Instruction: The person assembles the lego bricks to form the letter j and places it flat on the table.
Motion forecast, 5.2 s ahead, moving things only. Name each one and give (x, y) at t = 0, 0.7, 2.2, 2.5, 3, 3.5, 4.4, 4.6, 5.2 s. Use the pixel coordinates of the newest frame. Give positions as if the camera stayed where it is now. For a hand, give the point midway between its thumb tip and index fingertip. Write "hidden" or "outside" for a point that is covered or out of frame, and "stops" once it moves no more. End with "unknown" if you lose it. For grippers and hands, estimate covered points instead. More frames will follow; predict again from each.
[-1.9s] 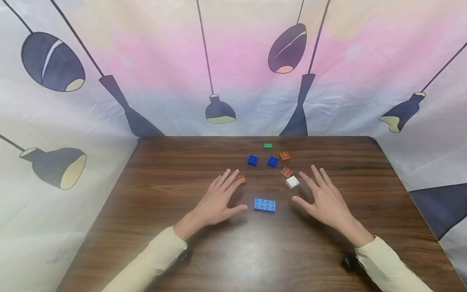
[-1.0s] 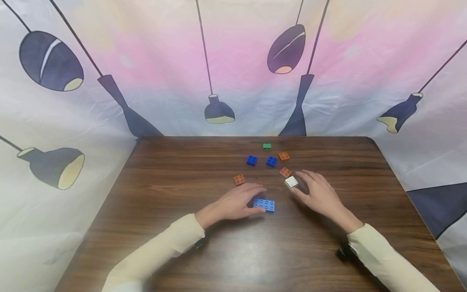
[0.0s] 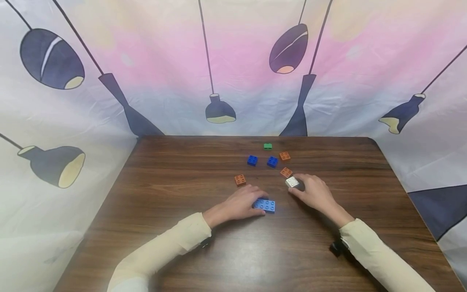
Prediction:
light blue long lego brick: (265, 205) (266, 203) (266, 192) stops
white square lego brick: (292, 182) (292, 182) (280, 186) (278, 187) stops
left hand: (262, 206) (261, 204) (262, 194) stops
right hand: (287, 183) (288, 183) (275, 186) (272, 187) (270, 189) stops

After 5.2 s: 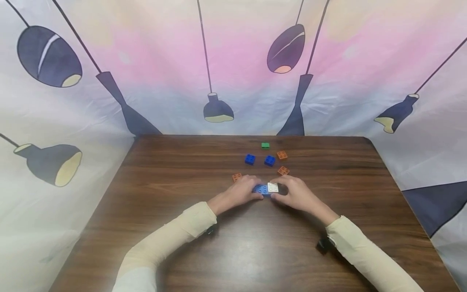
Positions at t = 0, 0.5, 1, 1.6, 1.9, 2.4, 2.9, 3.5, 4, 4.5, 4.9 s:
orange square lego brick: (236, 177) (236, 177) (236, 177) (236, 177) (236, 177) (238, 178) (239, 177) (246, 180) (251, 186) stops
left hand: (259, 192) (259, 192) (257, 185) (243, 177) (241, 177) (236, 179) (235, 180) (244, 181) (249, 187) stops

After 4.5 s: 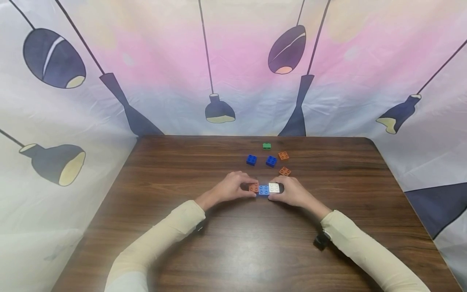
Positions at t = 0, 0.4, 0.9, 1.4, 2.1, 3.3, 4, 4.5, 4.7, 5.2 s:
left hand: (252, 190) (251, 190) (252, 190) (252, 190) (262, 190) stops
right hand: (263, 192) (263, 192) (263, 192) (263, 192) (267, 192) (281, 173) stops

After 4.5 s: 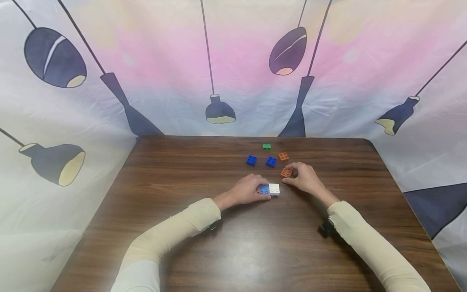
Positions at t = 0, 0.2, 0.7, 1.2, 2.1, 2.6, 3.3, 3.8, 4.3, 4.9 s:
orange square lego brick: (287, 173) (286, 172) (285, 172) (283, 175) (278, 183) (276, 186) stops
right hand: (279, 174) (279, 174) (277, 173) (275, 176) (270, 185) (267, 186) (267, 187) (267, 187) (268, 187) (273, 177)

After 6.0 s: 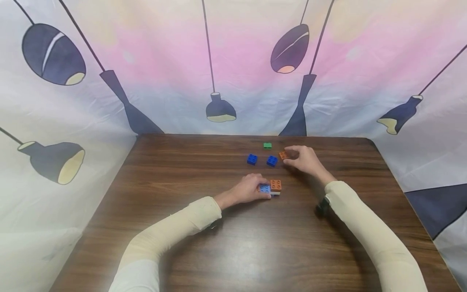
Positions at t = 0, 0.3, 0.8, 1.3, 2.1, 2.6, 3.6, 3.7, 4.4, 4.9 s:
orange square lego brick: (284, 155) (284, 155) (285, 156) (288, 155) (289, 157) (283, 167) (277, 181) stops
right hand: (279, 155) (279, 154) (278, 156) (283, 155) (282, 158) (276, 168) (270, 183) stops

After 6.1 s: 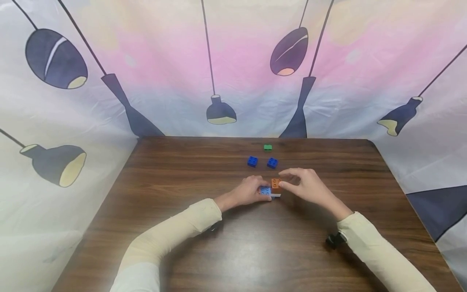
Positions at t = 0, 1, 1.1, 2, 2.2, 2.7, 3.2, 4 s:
right hand: (274, 180) (274, 165) (273, 164) (266, 161) (266, 162) (266, 162) (267, 161) (271, 163)

